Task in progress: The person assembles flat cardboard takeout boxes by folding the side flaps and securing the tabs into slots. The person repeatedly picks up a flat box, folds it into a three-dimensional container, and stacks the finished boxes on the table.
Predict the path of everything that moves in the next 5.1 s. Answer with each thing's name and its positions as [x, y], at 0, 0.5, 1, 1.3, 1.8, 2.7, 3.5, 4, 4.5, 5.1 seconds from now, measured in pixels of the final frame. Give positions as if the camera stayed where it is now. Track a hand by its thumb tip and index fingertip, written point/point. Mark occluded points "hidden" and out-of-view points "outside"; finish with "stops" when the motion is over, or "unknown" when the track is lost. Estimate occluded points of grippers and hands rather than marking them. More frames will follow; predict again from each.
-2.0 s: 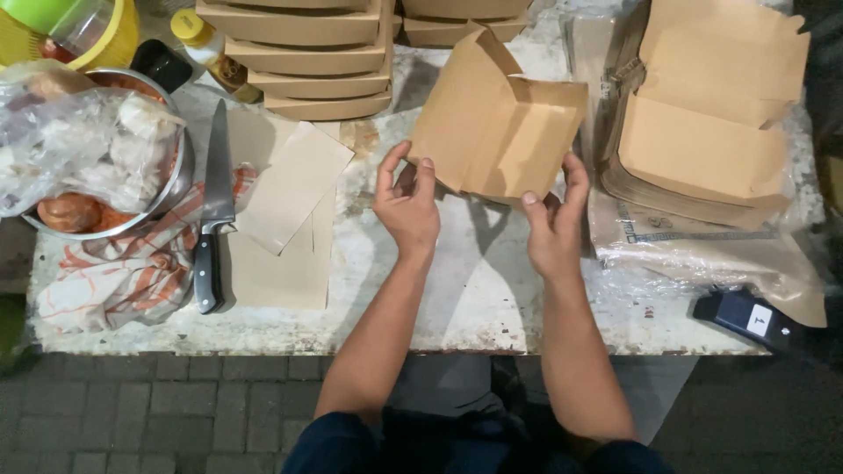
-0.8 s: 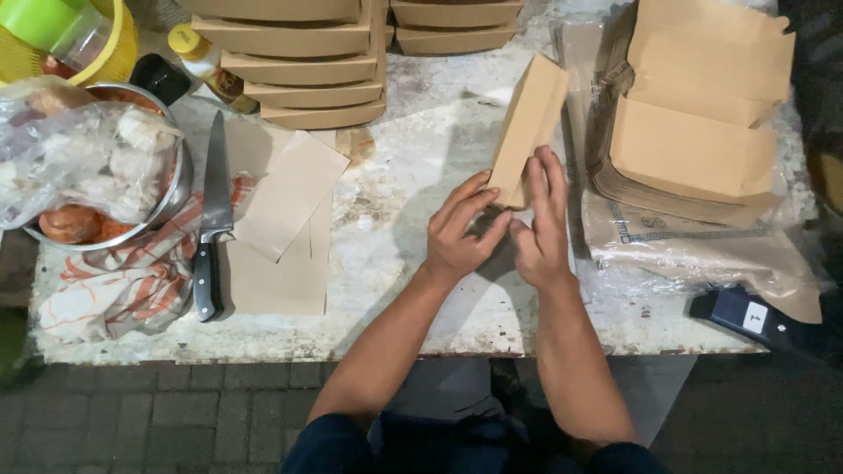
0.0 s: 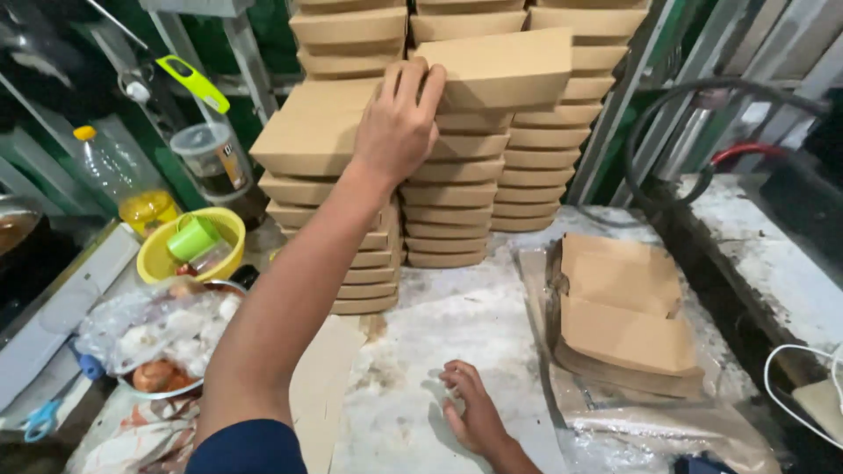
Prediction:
brown cardboard takeout box: [494, 71] [463, 78] hidden hidden hidden hidden hidden hidden hidden hidden
brown cardboard takeout box: [623, 303] [623, 303] [615, 298] [612, 299] [613, 292] [473, 346] [444, 323] [445, 325] [448, 325] [451, 319]
left hand: [411, 108]/[434, 76] [420, 100]/[428, 68] [591, 342]/[581, 321] [585, 352]/[582, 346] [595, 338]/[593, 339] [479, 435]/[475, 404] [484, 391]/[485, 388] [486, 393]/[486, 389] [486, 392]/[486, 382] [485, 381]/[489, 373]
right hand: [448, 398]/[440, 378] [450, 393]/[441, 386] [455, 389]/[450, 381] [481, 388]/[476, 381] [489, 371]/[480, 367] [516, 349]/[512, 346] [502, 386]/[500, 350] [493, 386]/[495, 344] [494, 397]/[496, 348] [490, 394]/[498, 345]

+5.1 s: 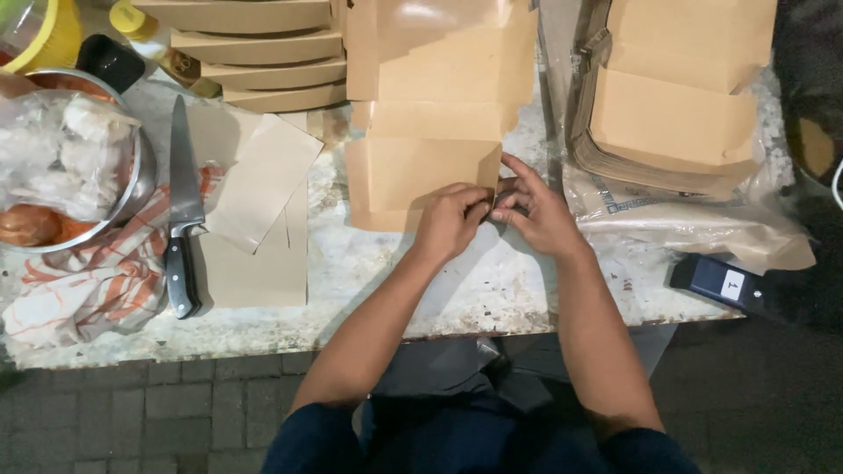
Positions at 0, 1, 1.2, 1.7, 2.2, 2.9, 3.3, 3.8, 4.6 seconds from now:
brown cardboard takeout box: [437, 111] [502, 85] [507, 91] [497, 91] [495, 95] [507, 98] [505, 97] [494, 100] [432, 151]
left hand: [487, 200]/[493, 190] [442, 172]/[440, 196] [447, 177]/[448, 191] [453, 206]/[444, 183] [459, 212]/[450, 189] [458, 221]/[455, 196] [460, 222]/[457, 197] [463, 221]/[450, 195] [379, 217]/[355, 181]
right hand: [492, 216]/[507, 154] [500, 194]/[524, 170] [466, 213]/[472, 202] [468, 210]/[473, 198] [469, 213]/[472, 202] [468, 215]/[474, 206] [474, 211]/[477, 205] [471, 220]/[468, 213] [508, 184]/[531, 152]

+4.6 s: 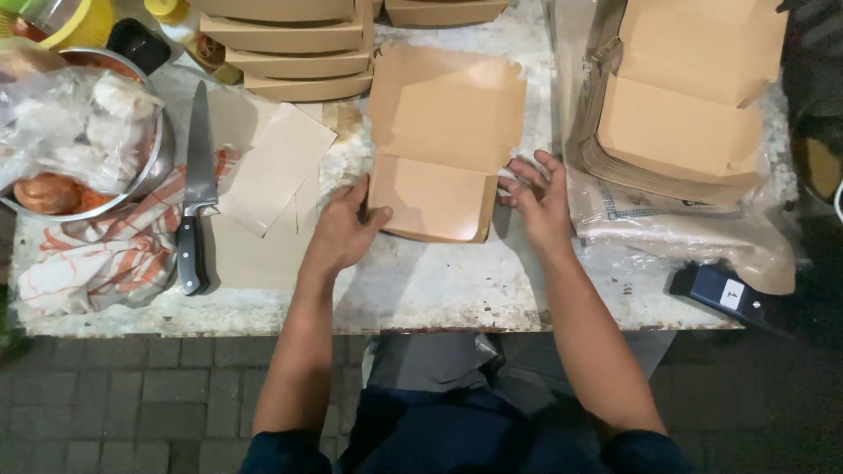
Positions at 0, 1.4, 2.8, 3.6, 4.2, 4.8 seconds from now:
brown cardboard takeout box: [443, 147] [465, 173] [481, 153] [418, 185] [433, 181] [420, 196]
left hand: [388, 207]/[367, 172] [442, 210]/[432, 206] [449, 201]/[404, 165] [479, 234]/[479, 219] [478, 207]/[482, 196] [477, 209]/[474, 197]
right hand: [515, 184]/[539, 155] [476, 224]/[476, 213] [513, 203]/[522, 184] [490, 213]/[494, 184] [485, 223]/[513, 191] [487, 234]/[489, 208]

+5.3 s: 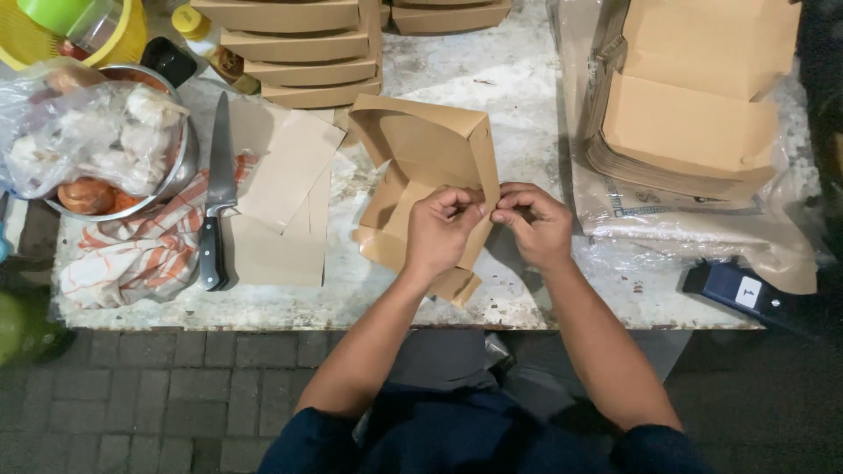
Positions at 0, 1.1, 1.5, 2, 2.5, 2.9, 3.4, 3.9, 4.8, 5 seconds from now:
brown cardboard takeout box: [425, 188] [427, 182] [427, 186] [424, 177] [432, 183] [443, 195] [424, 183] [442, 181] stops
left hand: [486, 209]/[482, 202] [502, 193]/[477, 186] [506, 179]/[470, 191] [501, 200]/[476, 199] [482, 192]/[472, 174] [528, 202]/[512, 165] [441, 152]/[444, 153] [498, 215]/[489, 175] [496, 218]/[485, 209] [500, 221]/[488, 210]
right hand: [494, 210]/[504, 205] [502, 229]/[514, 220] [499, 224]/[513, 225] [488, 227]/[520, 214] [520, 228]/[521, 190] [504, 222]/[547, 164] [488, 243]/[509, 183] [502, 220]/[526, 197] [520, 202]/[542, 213] [523, 202]/[541, 216]

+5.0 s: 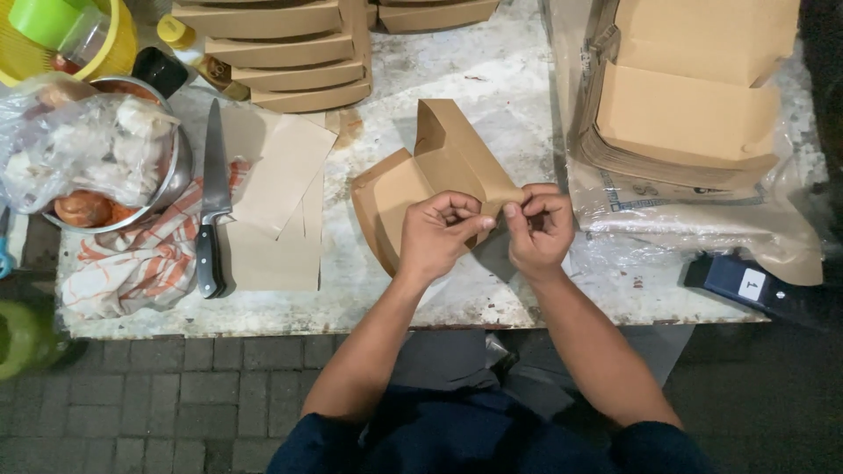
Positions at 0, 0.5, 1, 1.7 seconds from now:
brown cardboard takeout box: [432, 184] [428, 181] [416, 179] [458, 135]
left hand: [492, 220]/[479, 209] [488, 215]/[475, 199] [479, 203]/[473, 195] [427, 229]/[361, 212]
right hand: [514, 199]/[534, 213] [502, 202]/[516, 196] [498, 203]/[498, 192] [511, 188]/[546, 138]

